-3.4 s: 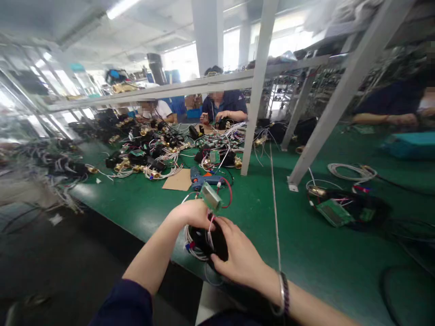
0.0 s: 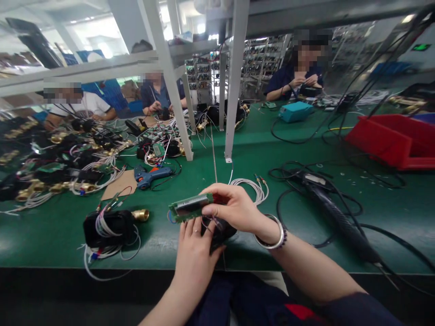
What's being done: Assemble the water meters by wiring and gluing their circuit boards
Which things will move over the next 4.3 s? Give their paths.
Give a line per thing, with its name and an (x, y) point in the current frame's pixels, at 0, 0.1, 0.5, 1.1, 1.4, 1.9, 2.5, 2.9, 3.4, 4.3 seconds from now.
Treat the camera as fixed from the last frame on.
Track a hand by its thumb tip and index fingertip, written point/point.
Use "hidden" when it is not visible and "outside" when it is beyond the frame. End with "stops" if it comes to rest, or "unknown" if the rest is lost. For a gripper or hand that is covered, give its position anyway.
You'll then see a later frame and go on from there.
black and brass water meter with wired green display board: (212, 231) (216, 227) (204, 218) (228, 217) (254, 226) (303, 221) (234, 237) (232, 224) (237, 230) (236, 213)
left hand: (218, 246)/(214, 221) (220, 240)/(220, 221) (197, 210)/(197, 208) (214, 205)/(213, 203) (214, 235)/(225, 229) (210, 226)/(219, 220) (219, 198)/(230, 199) (203, 228)/(217, 221) (221, 261)/(211, 226) (224, 239)/(208, 210)
right hand: (200, 210)/(197, 202) (206, 195)/(199, 189) (251, 223)/(258, 233) (234, 231)/(225, 214) (259, 213)/(252, 210) (303, 222)/(302, 200) (235, 240)/(230, 241) (251, 244)/(239, 236) (256, 257)/(252, 253) (247, 210)/(245, 208)

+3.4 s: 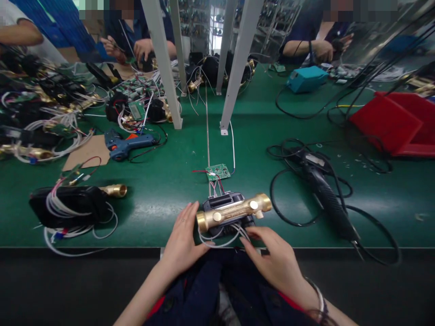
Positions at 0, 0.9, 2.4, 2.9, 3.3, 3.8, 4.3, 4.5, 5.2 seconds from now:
black and brass water meter with wired green display board: (230, 214) (231, 196) (235, 208) (232, 208) stops
left hand: (207, 237)/(199, 204) (212, 219)/(196, 188) (221, 214)/(217, 219) (204, 197)/(208, 200) (207, 177)/(200, 170) (221, 168)/(212, 159) (226, 176)/(220, 168) (226, 176)/(220, 168) (230, 180)/(221, 171)
right hand: (245, 238)/(242, 234) (244, 192)/(240, 189) (252, 227)/(246, 226) (252, 219)/(246, 214) (235, 212)/(237, 207) (245, 216)/(242, 220) (253, 215)/(244, 212) (241, 215)/(242, 208) (239, 212)/(239, 220)

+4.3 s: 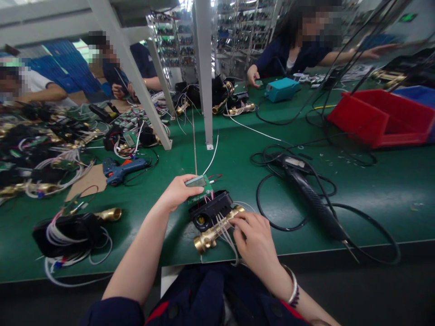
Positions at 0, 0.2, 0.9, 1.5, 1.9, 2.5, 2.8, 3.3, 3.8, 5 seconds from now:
left hand: (206, 191)/(203, 183) (206, 191)/(203, 183) (209, 194)/(205, 185) (212, 199)/(207, 189) (208, 194)/(203, 185) (211, 197)/(204, 188) (204, 193)/(203, 183) (196, 186)/(199, 182) (195, 192)/(200, 187) (180, 198)/(183, 184)
right hand: (236, 226)/(228, 224) (225, 226)/(225, 220) (224, 224)/(224, 232) (229, 223)/(228, 231) (220, 221)/(217, 223) (231, 215)/(228, 222) (227, 215)/(223, 222) (223, 216)/(223, 225) (224, 211)/(224, 221) (233, 226)/(228, 220)

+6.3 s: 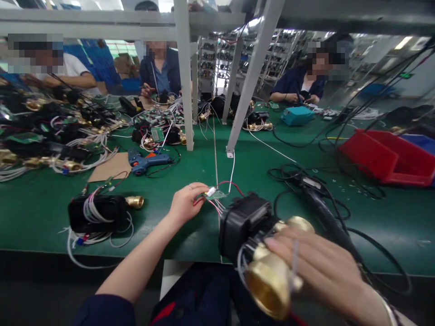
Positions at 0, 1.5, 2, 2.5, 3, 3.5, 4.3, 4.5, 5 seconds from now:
black and brass water meter with wired green display board: (262, 246) (221, 224) (219, 226) (229, 252) (216, 236) (223, 232) stops
left hand: (202, 197)/(210, 193) (200, 200)/(209, 195) (199, 199)/(209, 194) (202, 195)/(212, 192) (207, 198)/(217, 195) (198, 245)/(202, 213) (218, 256)/(208, 216) stops

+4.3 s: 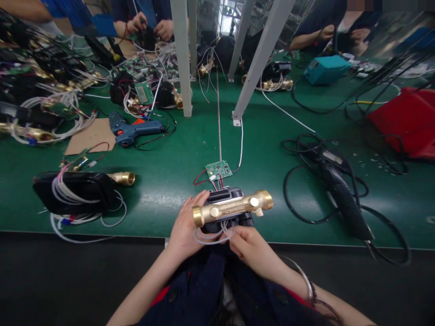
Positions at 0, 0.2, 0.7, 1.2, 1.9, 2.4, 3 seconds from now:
right hand: (223, 229)/(226, 248) (228, 230)/(228, 248) (222, 224)/(221, 244) (224, 229)/(224, 248) (224, 231)/(224, 250) (240, 235)/(236, 237) (245, 233)/(230, 232)

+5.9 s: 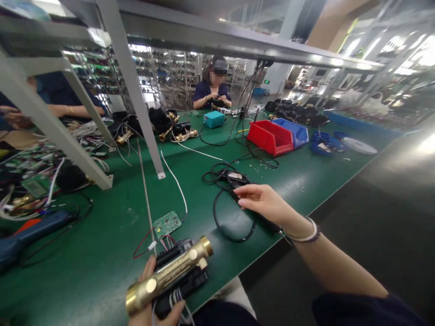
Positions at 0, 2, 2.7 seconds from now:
right hand: (235, 204)/(229, 196) (266, 176)/(266, 179) (188, 297)/(182, 291)

